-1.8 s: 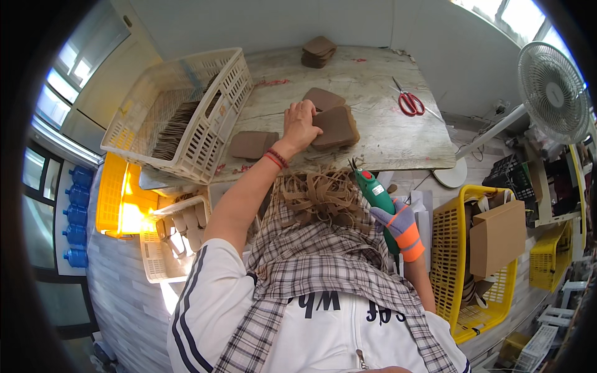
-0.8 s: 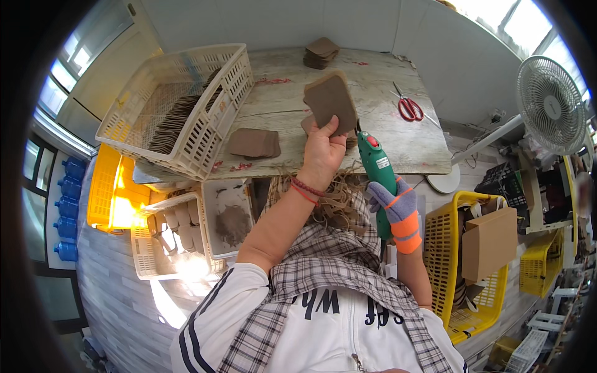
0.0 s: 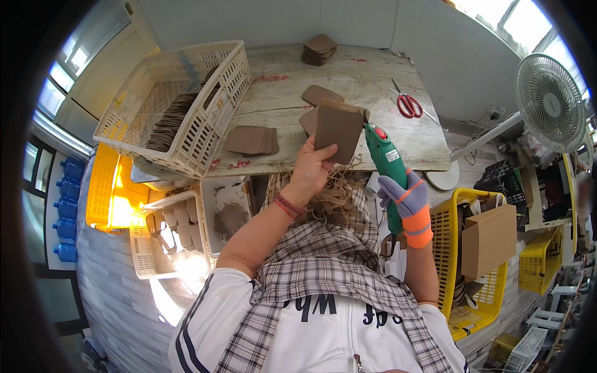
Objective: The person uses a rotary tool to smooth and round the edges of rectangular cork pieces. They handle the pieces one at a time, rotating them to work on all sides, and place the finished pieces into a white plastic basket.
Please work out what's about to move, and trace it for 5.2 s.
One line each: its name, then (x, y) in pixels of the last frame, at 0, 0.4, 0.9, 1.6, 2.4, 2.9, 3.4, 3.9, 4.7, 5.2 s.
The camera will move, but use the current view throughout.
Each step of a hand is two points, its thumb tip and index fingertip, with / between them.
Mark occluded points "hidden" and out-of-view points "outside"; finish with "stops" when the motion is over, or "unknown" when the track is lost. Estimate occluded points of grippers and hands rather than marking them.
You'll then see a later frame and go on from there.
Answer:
green electric cutting tool: (388, 162) (381, 185) (375, 186) (361, 196) (370, 197) (374, 195) (383, 174) (390, 173) (389, 192) (382, 187)
brown rectangular cork piece: (339, 131) (323, 149) (315, 165) (310, 179) (249, 138) stops
brown rectangular cork piece: hidden (323, 119) (323, 119) (323, 119) (323, 119) (330, 119) (336, 106) (353, 124) (338, 151) (331, 166)
left hand: (335, 146)/(333, 128) (313, 157)/(320, 138) (306, 162)/(310, 151) (311, 169)/(313, 161) (286, 123)/(278, 107) (319, 120)/(310, 113) (336, 116)/(331, 105) (353, 135)/(351, 118) (325, 159)/(338, 143) (322, 166)/(331, 152)
right hand: (380, 179)/(386, 175) (376, 204)/(382, 192) (370, 205)/(375, 196) (358, 215)/(365, 202) (365, 211)/(369, 206) (369, 208)/(372, 203) (374, 190)/(380, 186) (383, 186)/(387, 187) (384, 211)/(390, 202) (376, 205)/(381, 197)

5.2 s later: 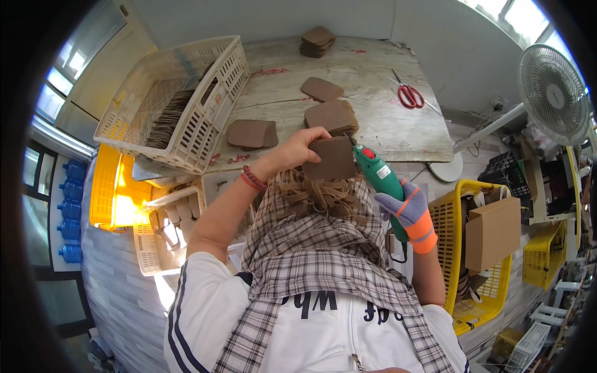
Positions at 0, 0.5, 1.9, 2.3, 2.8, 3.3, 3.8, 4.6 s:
green electric cutting tool: (382, 178) (375, 185) (368, 171) (378, 181) (379, 185) (382, 178) (379, 162) (387, 154)
brown rectangular cork piece: (329, 158) (316, 150) (311, 134) (246, 131) stops
brown rectangular cork piece: (328, 116) (328, 116) (328, 116) (328, 116) (328, 116) (332, 105) (325, 96) (342, 122)
left hand: (321, 158)/(330, 144) (314, 142)/(312, 133) (301, 135)/(298, 127) (238, 124)/(237, 114) (321, 122)/(314, 103) (322, 114)/(313, 110) (328, 109)/(324, 99) (345, 137)/(340, 121)
right hand: (377, 197)/(382, 189) (371, 204)/(377, 193) (361, 187)/(368, 182) (371, 196)/(378, 189) (371, 198)/(378, 192) (374, 191)/(380, 186) (371, 177)/(377, 174) (377, 170)/(384, 167)

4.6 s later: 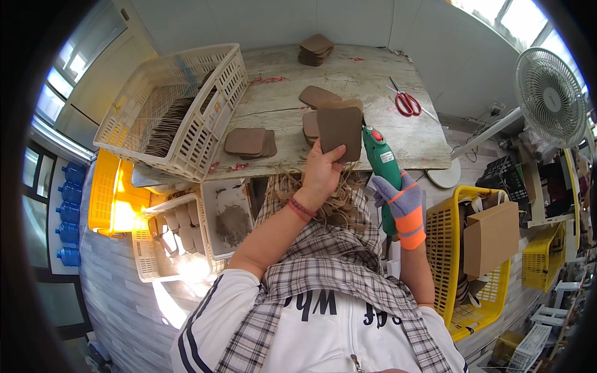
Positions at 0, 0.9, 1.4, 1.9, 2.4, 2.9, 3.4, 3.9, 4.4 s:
green electric cutting tool: (384, 163) (379, 186) (380, 190) (372, 196) (363, 191) (367, 185) (367, 183) (374, 189) (373, 193)
brown rectangular cork piece: (340, 132) (331, 164) (316, 159) (314, 170) (315, 186) (302, 142) (308, 145) (247, 137) (244, 140)
left hand: (343, 146)/(338, 130) (321, 174)/(331, 156) (308, 152)/(309, 143) (312, 160)/(315, 152) (315, 174)/(330, 153) (292, 145)/(286, 138) (299, 148)/(290, 142) (241, 130)/(242, 124) (314, 126)/(310, 109)
right hand: (374, 179)/(381, 176) (374, 206)/(381, 196) (377, 209)/(382, 201) (369, 215)/(376, 205) (359, 210)/(367, 198) (361, 200)/(368, 196) (359, 199)/(367, 193) (367, 204)/(373, 197) (365, 206)/(372, 202)

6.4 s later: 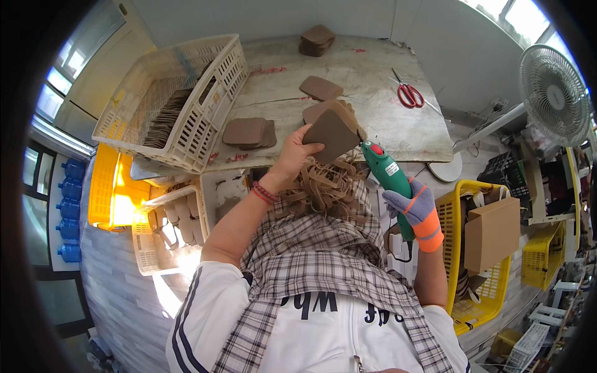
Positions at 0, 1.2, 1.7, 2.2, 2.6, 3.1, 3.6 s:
green electric cutting tool: (390, 174) (368, 190) (357, 190) (353, 185) (358, 183) (371, 187) (373, 186)
brown rectangular cork piece: (332, 135) (306, 160) (310, 175) (302, 174) (280, 148) (245, 131) (245, 131)
left hand: (324, 144)/(327, 127) (301, 149)/(301, 142) (309, 168)/(315, 152) (301, 165)/(312, 132) (270, 138)/(276, 116) (312, 119)/(308, 101) (320, 120)/(310, 111)
right hand: (385, 193)/(391, 186) (366, 209)/(372, 198) (356, 209)/(361, 196) (348, 202)/(356, 190) (352, 199)/(360, 189) (364, 200)/(371, 195) (367, 198)/(373, 194)

